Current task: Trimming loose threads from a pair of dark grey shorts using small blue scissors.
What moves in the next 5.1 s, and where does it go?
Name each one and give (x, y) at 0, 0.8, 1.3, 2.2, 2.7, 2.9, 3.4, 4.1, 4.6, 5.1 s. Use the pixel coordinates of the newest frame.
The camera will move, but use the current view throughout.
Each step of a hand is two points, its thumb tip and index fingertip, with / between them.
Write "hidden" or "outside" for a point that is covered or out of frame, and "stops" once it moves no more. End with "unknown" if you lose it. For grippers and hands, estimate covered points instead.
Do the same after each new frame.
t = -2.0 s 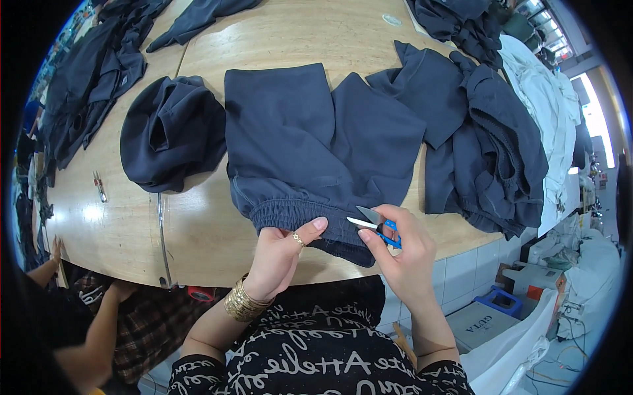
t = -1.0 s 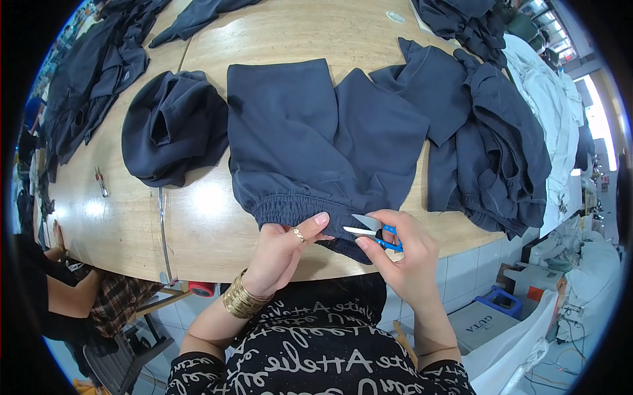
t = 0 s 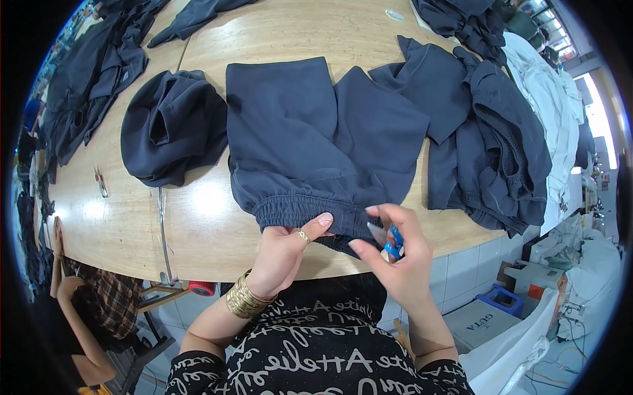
small blue scissors: (388, 240) (382, 250) (416, 223) (377, 258) (395, 246) (390, 234) (383, 245) (374, 237) (339, 242) (335, 250)
left hand: (323, 217)/(327, 201) (321, 216)/(325, 208) (322, 216)/(323, 203) (323, 209)/(325, 206) (333, 220)/(334, 209) (337, 231)/(334, 203) (335, 228)/(333, 209) (333, 231)/(337, 226) (300, 260)/(287, 254) (295, 232)/(298, 225)
right hand: (358, 235)/(376, 210) (354, 237)/(360, 227) (383, 227)/(388, 220) (351, 248)/(351, 238) (360, 259)/(364, 231) (370, 243)/(385, 224) (368, 251)/(384, 237) (360, 243)/(375, 233) (337, 248)/(348, 239) (329, 257)/(340, 247)

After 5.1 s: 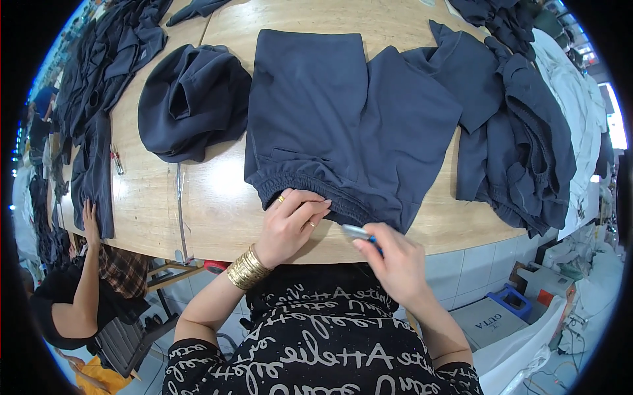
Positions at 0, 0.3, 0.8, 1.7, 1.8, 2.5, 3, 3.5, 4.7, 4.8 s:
small blue scissors: (362, 234) (347, 221) (350, 223) (347, 214) (348, 214) (352, 210) (358, 201) (360, 205) (347, 210) (346, 209)
left hand: (321, 213)/(325, 205) (322, 213)/(323, 206) (323, 206)/(322, 201) (324, 208)/(323, 204) (323, 209)/(322, 204) (320, 209)/(326, 198) (328, 210)/(330, 198) (321, 198)/(319, 195) (322, 199)/(314, 197) (322, 197)/(314, 197)
right hand: (356, 241)/(368, 231) (342, 231)/(355, 223) (346, 230)/(362, 223) (344, 221)/(362, 223) (344, 221)/(362, 223) (335, 213)/(352, 205) (338, 207)/(346, 209) (351, 211)/(373, 209) (343, 215)/(363, 213) (342, 214)/(361, 212)

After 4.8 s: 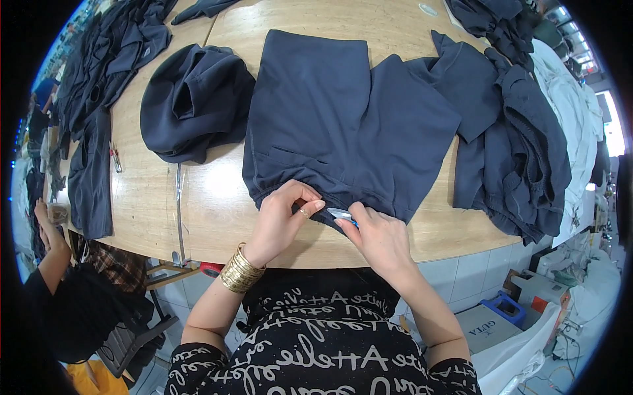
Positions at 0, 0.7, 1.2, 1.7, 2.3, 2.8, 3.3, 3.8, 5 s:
dark grey shorts: (343, 133) (343, 133) (343, 132) (343, 133) (342, 135) (343, 135) (344, 135) (342, 137) (359, 121)
small blue scissors: (344, 215) (342, 215) (335, 213) (333, 213) (363, 196) (358, 208) (357, 207) (392, 218) (410, 158)
left hand: (321, 203)/(313, 202) (317, 200)/(311, 200) (313, 195)/(309, 195) (314, 194)/(311, 195) (321, 217)/(325, 205) (329, 196)/(329, 191) (333, 195)/(331, 191) (278, 270)/(274, 267) (343, 150)/(336, 145)
right hand: (340, 220)/(359, 219) (336, 218)/(355, 218) (330, 218)/(349, 216) (327, 218)/(346, 217) (348, 200)/(357, 192) (349, 212)/(366, 203) (350, 213)/(369, 209) (369, 226)/(388, 210) (406, 162)/(411, 156)

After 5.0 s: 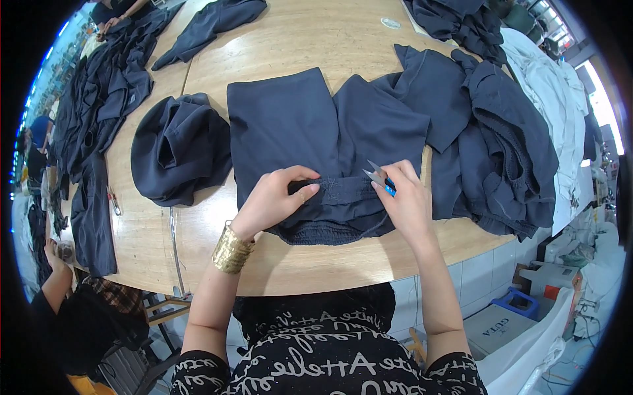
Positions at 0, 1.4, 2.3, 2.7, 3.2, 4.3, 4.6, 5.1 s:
small blue scissors: (382, 180) (361, 210) (379, 188) (371, 202) (380, 186) (372, 207) (369, 207) (382, 196)
left hand: (314, 182)/(310, 177) (328, 195)/(328, 185) (325, 198)/(332, 178) (326, 198)/(333, 179) (332, 197)/(334, 183) (333, 220)/(340, 196) stops
right hand: (379, 184)/(383, 177) (343, 205)/(356, 202) (354, 192)/(355, 190) (344, 201)/(349, 195) (350, 189)/(355, 190) (363, 217)/(376, 201) (360, 217)/(371, 201) (361, 206)/(374, 193)

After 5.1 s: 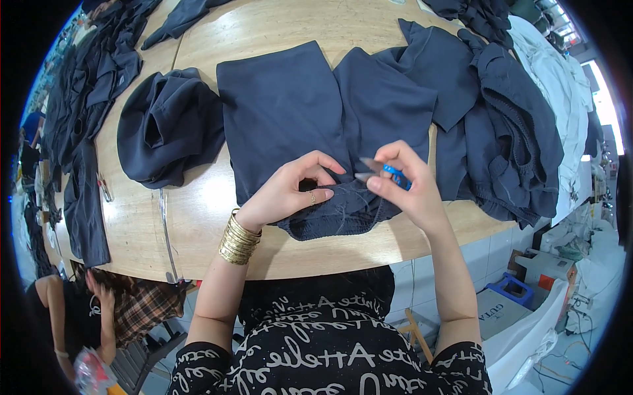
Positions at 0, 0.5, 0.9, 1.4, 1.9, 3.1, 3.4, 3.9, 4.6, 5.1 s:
dark grey shorts: (324, 138) (323, 139) (326, 138) (323, 138) (324, 138) (310, 129) (321, 127) stops
small blue scissors: (384, 173) (414, 149) (375, 196) (369, 171) (363, 152) (408, 148) (392, 171) (367, 167) stops
left hand: (330, 196)/(338, 174) (338, 180)/(333, 177) (334, 170)/(325, 175) (332, 165)/(325, 168) (319, 171)/(319, 161) (341, 157)/(335, 152) (343, 157)/(340, 153) (330, 151)/(334, 159) (335, 150)/(337, 158) (330, 146)/(333, 149)
right hand: (362, 183)/(375, 170) (394, 151)/(411, 143) (348, 195)/(362, 190) (343, 175)/(354, 175) (332, 170)/(338, 170) (388, 144)/(384, 133) (379, 178)/(390, 156) (359, 175)/(374, 165) stops

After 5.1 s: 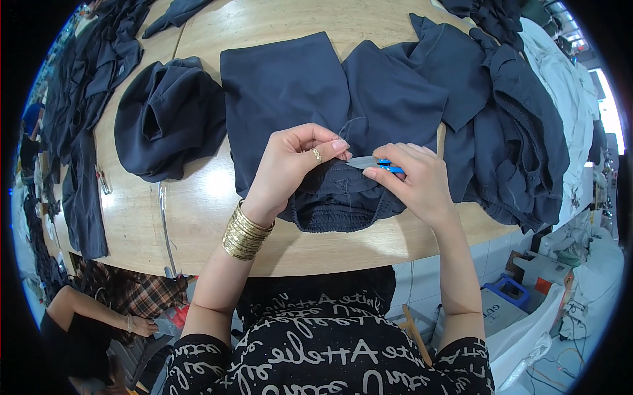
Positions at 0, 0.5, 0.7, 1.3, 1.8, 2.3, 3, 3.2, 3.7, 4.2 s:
dark grey shorts: (331, 125) (332, 120) (332, 122) (329, 131) (331, 132) (330, 133) (332, 133) (333, 136) (335, 160) (336, 165)
small blue scissors: (376, 164) (371, 166) (372, 165) (393, 167) (370, 186) (364, 188) (410, 170) (423, 195) (423, 218) (411, 202)
left hand: (340, 143)/(343, 146) (337, 135)/(340, 140) (332, 136)/(332, 138) (323, 185)/(333, 166) (334, 176)/(335, 173) (339, 176)/(337, 175) (337, 208)/(337, 187) (336, 213)/(335, 200) (345, 223)/(350, 213) (350, 211)/(364, 200)
right hand: (367, 173)/(383, 163) (363, 174)/(379, 163) (364, 174)/(382, 163) (381, 176)/(399, 163) (362, 195)/(381, 185) (359, 197)/(376, 186) (393, 182)/(406, 164) (395, 208)/(407, 177) (379, 225)/(381, 214) (369, 212)/(373, 196)

